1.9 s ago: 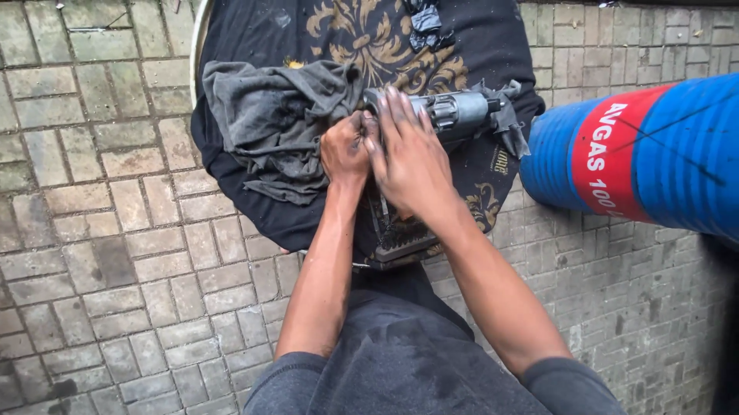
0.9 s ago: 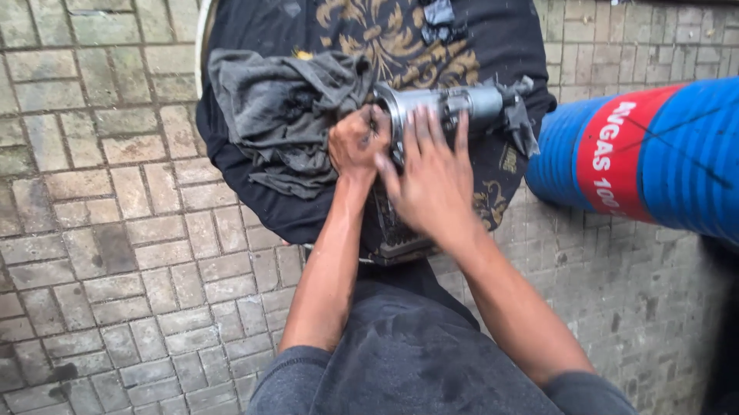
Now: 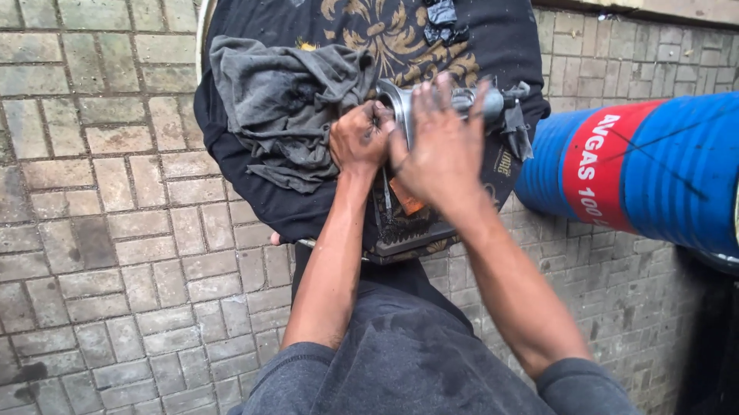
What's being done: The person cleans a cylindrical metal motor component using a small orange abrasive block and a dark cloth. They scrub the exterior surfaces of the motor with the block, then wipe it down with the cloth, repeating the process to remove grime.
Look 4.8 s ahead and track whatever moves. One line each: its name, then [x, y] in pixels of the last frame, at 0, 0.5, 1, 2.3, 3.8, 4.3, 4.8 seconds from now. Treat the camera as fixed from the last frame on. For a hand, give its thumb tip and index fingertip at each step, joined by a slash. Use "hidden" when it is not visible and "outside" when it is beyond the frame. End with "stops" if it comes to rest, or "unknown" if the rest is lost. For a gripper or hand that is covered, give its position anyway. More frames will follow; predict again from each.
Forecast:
right hand: [387, 125]/[412, 100] [381, 123]/[401, 105] [381, 133]/[402, 110] [396, 153]/[409, 114] [388, 146]/[408, 106] [403, 191]/[408, 154] [431, 196]/[433, 188]

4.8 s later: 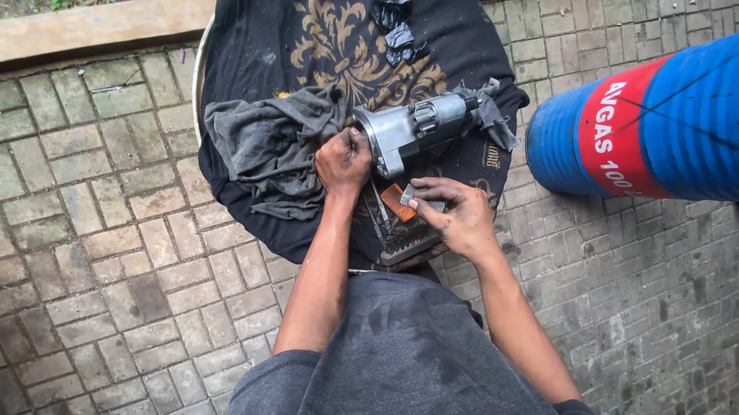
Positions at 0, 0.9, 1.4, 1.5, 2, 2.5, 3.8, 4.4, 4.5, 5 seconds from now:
small gray piece of sandpaper: [420, 202] [405, 173] [405, 171] [405, 170] [404, 164] [405, 151] [402, 168] [400, 161] [399, 165] [399, 158]
left hand: [354, 131]/[353, 149] [360, 133]/[361, 136] [368, 154]/[361, 125] [368, 153]/[360, 122] [366, 143]/[361, 122] stops
right hand: [411, 202]/[411, 195] [395, 162]/[404, 154] [395, 160]/[404, 154] [394, 160]/[403, 153] [398, 153]/[405, 147] [393, 138]/[404, 132] [388, 152]/[398, 153] [389, 142]/[395, 143] stops

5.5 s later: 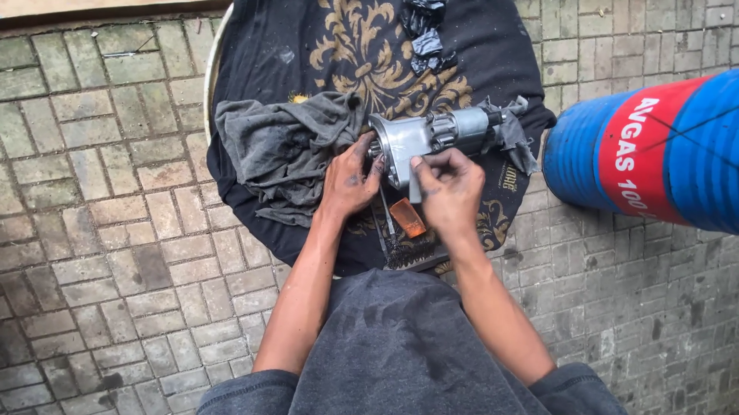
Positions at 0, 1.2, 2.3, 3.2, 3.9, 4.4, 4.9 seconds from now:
small gray piece of sandpaper: [417, 181] [416, 186] [415, 196] [419, 191] [410, 185] [406, 182] [401, 176]
right hand: [411, 160]/[418, 163] [408, 170]/[423, 171] [405, 177]/[416, 179] [409, 169]/[423, 171] [401, 163]/[411, 168] [392, 164]/[404, 164] [398, 157]/[409, 172]

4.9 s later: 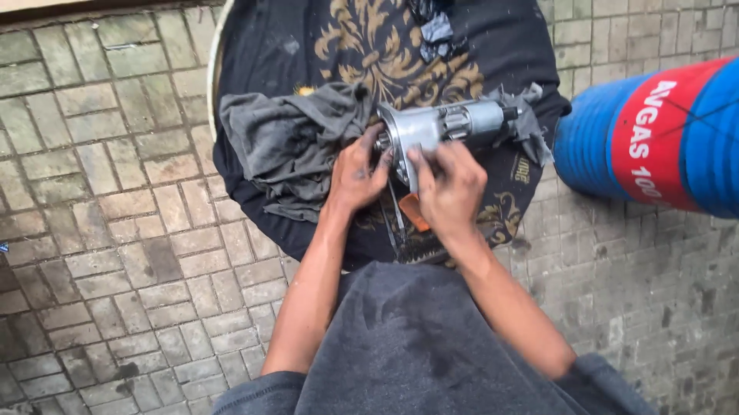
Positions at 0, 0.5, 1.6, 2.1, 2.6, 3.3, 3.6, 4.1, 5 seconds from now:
small gray piece of sandpaper: [415, 171] [411, 159] hidden [442, 94] [437, 104] [430, 118] [428, 123] [424, 117] [419, 104]
right hand: [411, 151]/[423, 167] [408, 142]/[421, 156] [407, 130]/[422, 141] [434, 94]/[449, 102] [408, 125]/[419, 118] [426, 140]/[428, 133] [427, 168]/[416, 142] [448, 199]/[417, 140] [441, 152]/[417, 103]

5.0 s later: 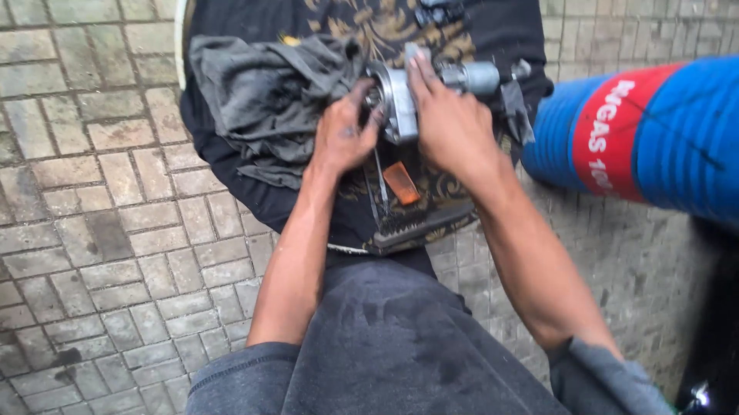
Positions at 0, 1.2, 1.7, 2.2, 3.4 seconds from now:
small gray piece of sandpaper: [417, 59] [415, 108] [423, 67] [423, 88] [426, 68]
right hand: [436, 113]/[413, 58] [444, 176]/[411, 118] [446, 132]/[414, 68] [460, 161]/[415, 99] [457, 140]/[420, 70]

